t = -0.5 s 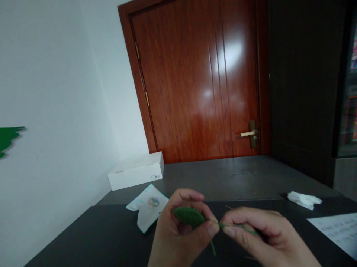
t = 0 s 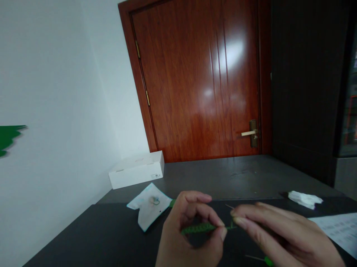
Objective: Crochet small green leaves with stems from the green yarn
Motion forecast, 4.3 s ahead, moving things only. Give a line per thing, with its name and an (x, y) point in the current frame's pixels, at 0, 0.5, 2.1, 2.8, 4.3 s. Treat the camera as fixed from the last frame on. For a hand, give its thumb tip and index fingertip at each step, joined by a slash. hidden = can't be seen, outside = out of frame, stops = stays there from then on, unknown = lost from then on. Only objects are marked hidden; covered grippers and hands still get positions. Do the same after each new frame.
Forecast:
green crocheted leaf with stem and yarn tail: (201, 228) (199, 224) (204, 238) (189, 220) (197, 228)
left hand: (220, 229)/(210, 203) (226, 232)/(216, 206) (219, 226)/(213, 206) (215, 215)/(200, 196) (219, 224)/(209, 196)

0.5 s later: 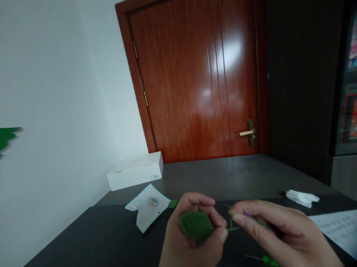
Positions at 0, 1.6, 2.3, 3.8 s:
green crocheted leaf with stem and yarn tail: (199, 225) (203, 240) (188, 222) (197, 230)
left hand: (226, 233)/(215, 207) (219, 227)/(212, 207) (214, 216)/(200, 197) (218, 225)/(208, 197)
right hand: (235, 221)/(225, 219) (240, 222)/(230, 217) (218, 233)/(220, 244) unknown

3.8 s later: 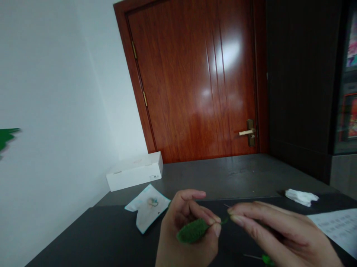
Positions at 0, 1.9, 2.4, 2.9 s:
green crocheted leaf with stem and yarn tail: (195, 231) (193, 229) (187, 219) (194, 222)
left hand: (217, 225)/(206, 197) (214, 217)/(202, 197) (223, 227)/(204, 196) (215, 216)/(201, 192)

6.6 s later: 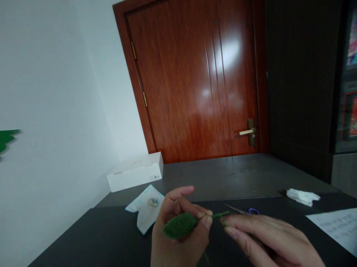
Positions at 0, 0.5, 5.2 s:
green crocheted leaf with stem and yarn tail: (183, 225) (191, 229) (179, 214)
left hand: (209, 213)/(193, 191) (217, 224)/(204, 193) (216, 217)/(199, 193)

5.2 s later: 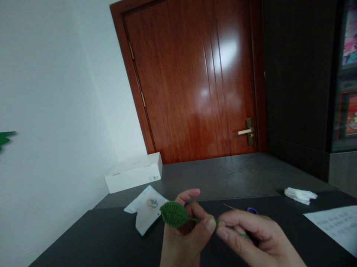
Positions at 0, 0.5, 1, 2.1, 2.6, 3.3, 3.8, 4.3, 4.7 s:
green crocheted leaf with stem and yarn tail: (177, 215) (175, 234) (173, 229) (182, 224) (186, 219) (175, 217) (177, 222) (174, 212) (180, 213)
left hand: (214, 217)/(198, 194) (206, 216)/(191, 194) (209, 214)/(191, 196) (227, 227)/(205, 196) (225, 222)/(205, 191) (210, 213)/(195, 192) (212, 216)/(193, 191) (208, 210)/(191, 187) (214, 214)/(199, 189)

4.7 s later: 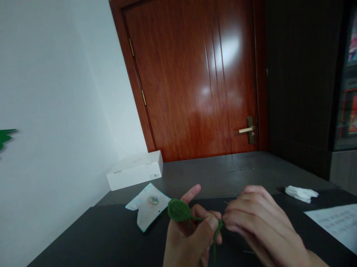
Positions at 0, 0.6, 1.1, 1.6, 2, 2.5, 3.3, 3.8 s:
green crocheted leaf with stem and yarn tail: (181, 211) (189, 212) (180, 220) (181, 212) (182, 211) (186, 210) (203, 215) (202, 214)
left hand: (216, 212)/(200, 188) (220, 219)/(209, 193) (222, 215)/(197, 187) (218, 213)/(199, 188) (221, 216)/(202, 189) (223, 218)/(207, 191) (225, 225)/(226, 206) (226, 226)/(227, 203)
right hand: (232, 222)/(224, 226) (240, 236)/(226, 233) (228, 217)/(230, 233) (234, 220)/(230, 229) (237, 222)/(230, 227) (237, 223)/(234, 237) (240, 232)/(242, 243) (240, 233)/(242, 244)

